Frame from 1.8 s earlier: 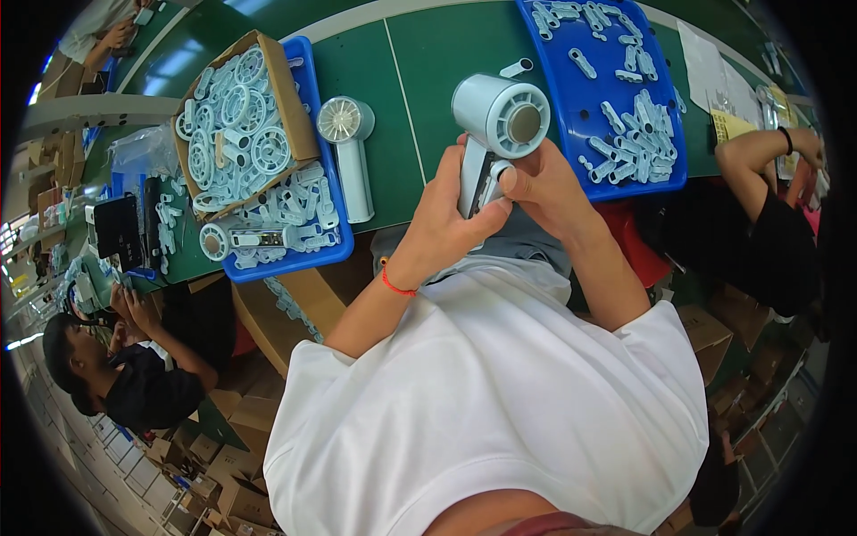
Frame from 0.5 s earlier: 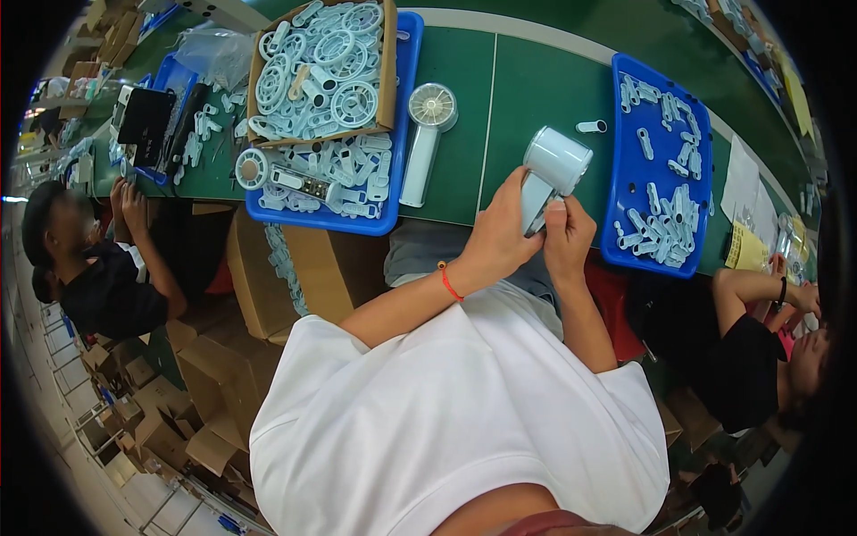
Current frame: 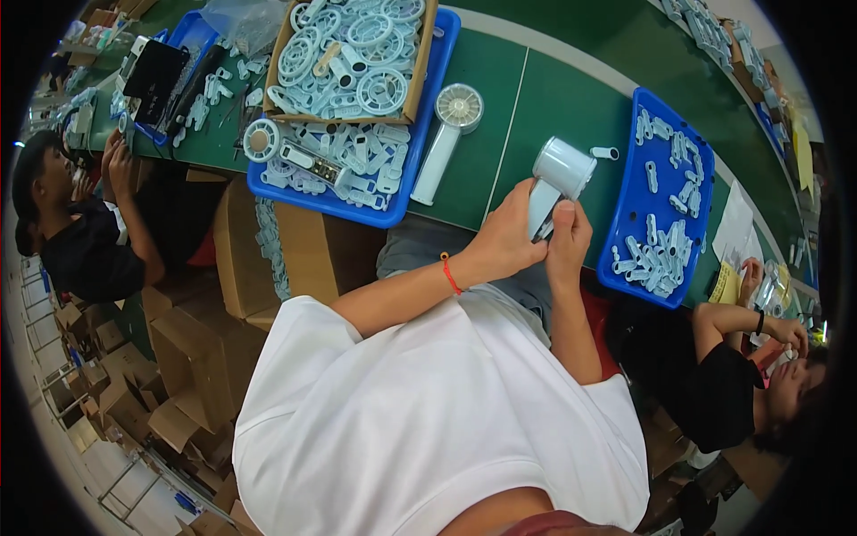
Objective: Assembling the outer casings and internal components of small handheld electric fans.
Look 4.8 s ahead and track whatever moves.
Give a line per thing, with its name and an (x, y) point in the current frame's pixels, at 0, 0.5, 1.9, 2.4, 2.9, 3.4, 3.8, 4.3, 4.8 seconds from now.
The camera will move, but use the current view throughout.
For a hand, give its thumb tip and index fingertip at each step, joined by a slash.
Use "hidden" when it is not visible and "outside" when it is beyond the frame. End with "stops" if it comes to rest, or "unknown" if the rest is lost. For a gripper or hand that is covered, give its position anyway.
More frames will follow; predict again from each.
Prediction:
light blue handheld fan: (553, 188) (541, 174) (528, 185) (526, 192) (520, 194) (473, 294) (462, 306) (525, 246) (534, 191)
light blue handheld fan: (295, 154) (295, 154) (295, 154) (295, 154) (295, 154) (281, 153) (336, 156) (674, 204) (730, 219)
small light blue button cover: hidden (558, 216) (535, 214) (532, 219) (521, 218) (442, 323) (478, 294) (512, 265) (539, 222)
left hand: (546, 245)/(535, 181) (544, 227)/(528, 177) (528, 246)/(511, 175) (527, 244)/(510, 186) (517, 238)/(506, 204) (447, 357)/(483, 290) (440, 350)/(470, 292) (522, 272)/(526, 246) (531, 250)/(520, 182)
right hand: (565, 200)/(550, 198) (583, 197)/(565, 204) (535, 220)/(540, 211) (532, 219)/(540, 216) (521, 216)/(522, 229) (311, 191)/(301, 155) (368, 181)/(366, 135) (659, 220)/(679, 217) (540, 213)/(542, 217)

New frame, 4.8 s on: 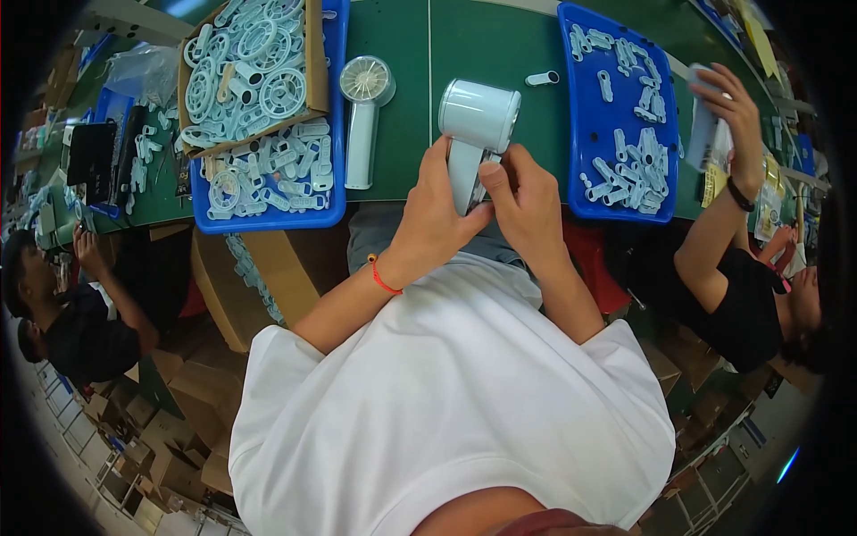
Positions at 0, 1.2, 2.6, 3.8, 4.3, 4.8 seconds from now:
light blue handheld fan: (473, 141) (456, 134) (470, 147) (486, 147) (497, 143) (504, 115)
left hand: (489, 203)/(455, 136) (486, 191)/(460, 135) (486, 202)/(450, 139) (480, 201)/(455, 127) (497, 193)/(477, 125) (446, 161)/(433, 118)
right hand: (483, 162)/(490, 165) (500, 162)/(495, 138) (484, 176)/(494, 170) (485, 172)/(477, 132) (494, 165)/(478, 131) (476, 142)/(479, 98)

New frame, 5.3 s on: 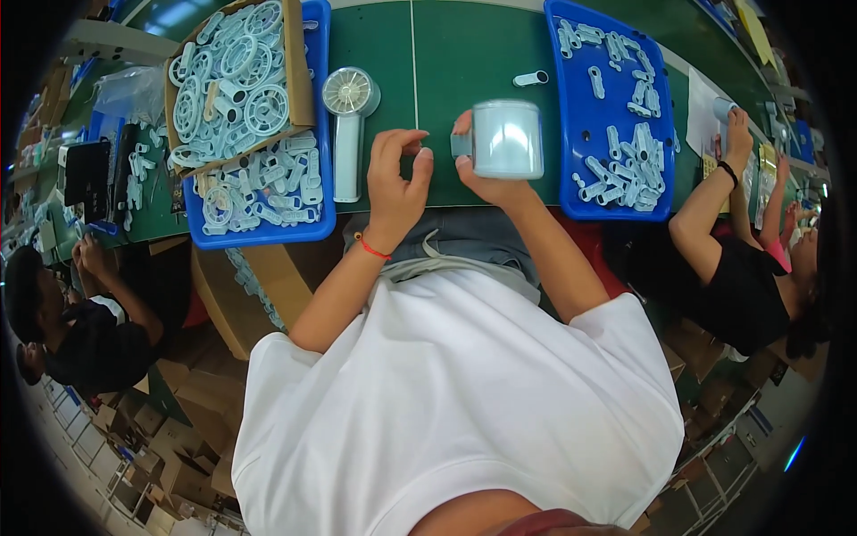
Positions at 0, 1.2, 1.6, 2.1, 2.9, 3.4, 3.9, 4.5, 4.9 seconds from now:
light blue handheld fan: (495, 141) (465, 151) (464, 148) (469, 149) (470, 149) (474, 125) (475, 126) (458, 108) outside
small light blue button cover: hidden (472, 173) (471, 171) hidden hidden (481, 152) (484, 168) (460, 145) outside
left hand: (425, 152)/(423, 136) (459, 179)/(472, 139) (460, 175)/(474, 136) (458, 167)/(472, 136) (455, 160)/(462, 145) (464, 149)/(459, 85) (479, 170)/(475, 137) (485, 171)/(468, 123) outside
right hand: (448, 159)/(450, 131) (482, 181)/(486, 136) (481, 181)/(482, 137) (483, 181)/(484, 135) (482, 180)/(487, 139) (485, 176)/(499, 127) (483, 187)/(515, 129) (476, 185)/(479, 133) (532, 164)/(531, 132)

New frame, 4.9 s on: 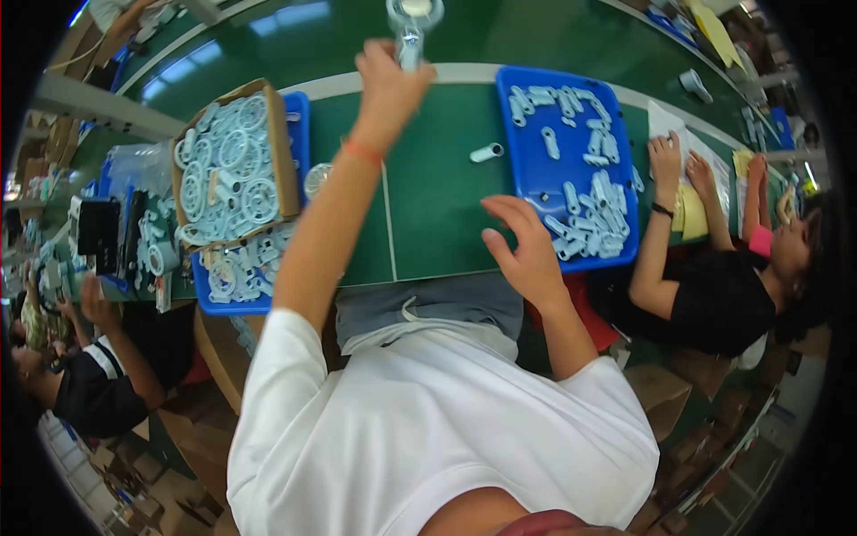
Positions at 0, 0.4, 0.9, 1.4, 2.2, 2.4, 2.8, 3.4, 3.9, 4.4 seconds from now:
light blue handheld fan: (412, 32) (415, 2) (440, 54) stops
light blue handheld fan: (319, 185) (319, 185) (335, 208) (369, 181) (396, 215) (403, 217) (429, 212) (416, 216) (410, 206) (407, 212)
small light blue button cover: hidden (548, 137) (458, 237) (468, 229) (527, 197) (531, 202) (540, 214) stops
small light blue button cover: hidden hidden hidden (372, 204) (387, 240) (388, 243) (415, 239) (422, 240) (418, 237) hidden
left hand: (419, 66)/(382, 43) (424, 14)/(392, 8) (353, 227)/(313, 213) (337, 198)/(387, 184) (400, 253)/(415, 216) (404, 252)/(418, 214) (430, 253)/(422, 227) (424, 273)/(406, 219) (433, 260)/(388, 207) (424, 259)/(376, 207)
right hand: (491, 234)/(489, 204) (536, 144)/(546, 121) (458, 247)/(448, 220) (473, 239)/(467, 216) (530, 201)/(527, 177) (502, 215)/(510, 190) (445, 245)/(435, 214) (462, 232)/(425, 223) (420, 247)/(416, 212) (411, 242)/(425, 219)

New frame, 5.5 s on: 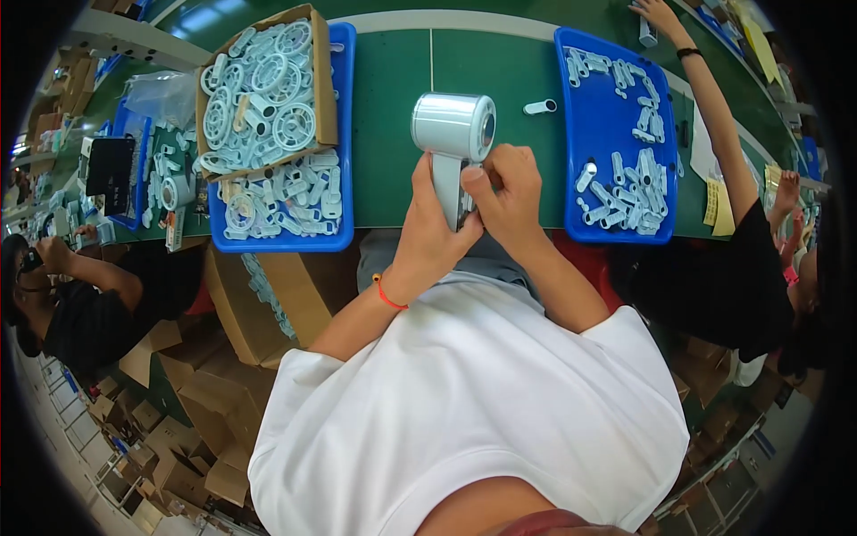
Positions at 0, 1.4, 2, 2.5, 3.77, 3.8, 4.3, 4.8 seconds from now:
light blue handheld fan: (450, 153) (452, 153) (447, 140) (393, 162) (405, 156) (406, 157) (422, 163) (434, 156)
small light blue button cover: (467, 188) (475, 186) (482, 173) (509, 167) stops
left hand: (477, 214)/(432, 150) (482, 214)/(437, 148) (470, 196)/(419, 138) (412, 181)/(413, 160) (423, 183)/(420, 159) (425, 184)/(420, 158) (443, 200)/(432, 163) (462, 210)/(428, 151)
right hand: (457, 173)/(486, 181) (478, 160)/(478, 147) (495, 141)/(495, 142) (622, 111)/(624, 110) (492, 204)/(477, 186) (493, 204)/(477, 186) (479, 198)/(478, 164) (468, 189)/(466, 167)

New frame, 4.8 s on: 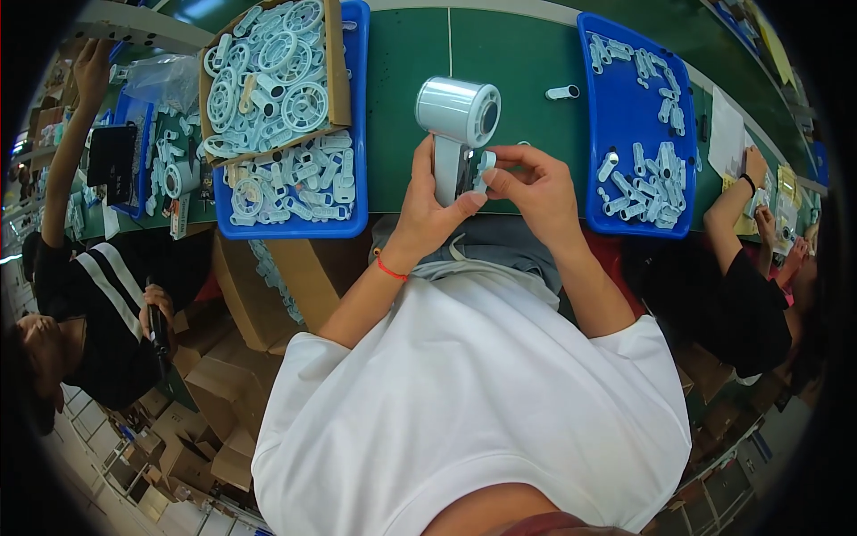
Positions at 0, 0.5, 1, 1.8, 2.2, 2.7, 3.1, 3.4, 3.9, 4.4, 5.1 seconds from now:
light blue handheld fan: (453, 139) (471, 145) (475, 142) (494, 149) (504, 149) (529, 183) (449, 164) (463, 164) (463, 167) (465, 165) (486, 130)
small light blue button cover: (483, 170) (487, 175) (488, 172) (493, 179) (507, 177) hidden hidden hidden hidden hidden (486, 160)
left hand: (482, 197)/(446, 133) (495, 206)/(451, 132) (489, 195)/(457, 137) (500, 200)/(486, 170) (505, 205)/(489, 148) (442, 165)/(440, 156) (471, 203)/(479, 172) (460, 190)/(477, 150) (459, 193)/(475, 155) (465, 190)/(475, 155) (477, 169)/(490, 131)
right hand: (488, 174)/(486, 152) (490, 176)/(492, 160) (488, 173)/(499, 163) (498, 174)/(493, 123) (478, 182)/(476, 140) (469, 161)/(480, 151) (475, 198)/(471, 149) (488, 200)/(489, 152) (484, 198)/(486, 155) (487, 195)/(486, 154) (494, 199)/(512, 147)

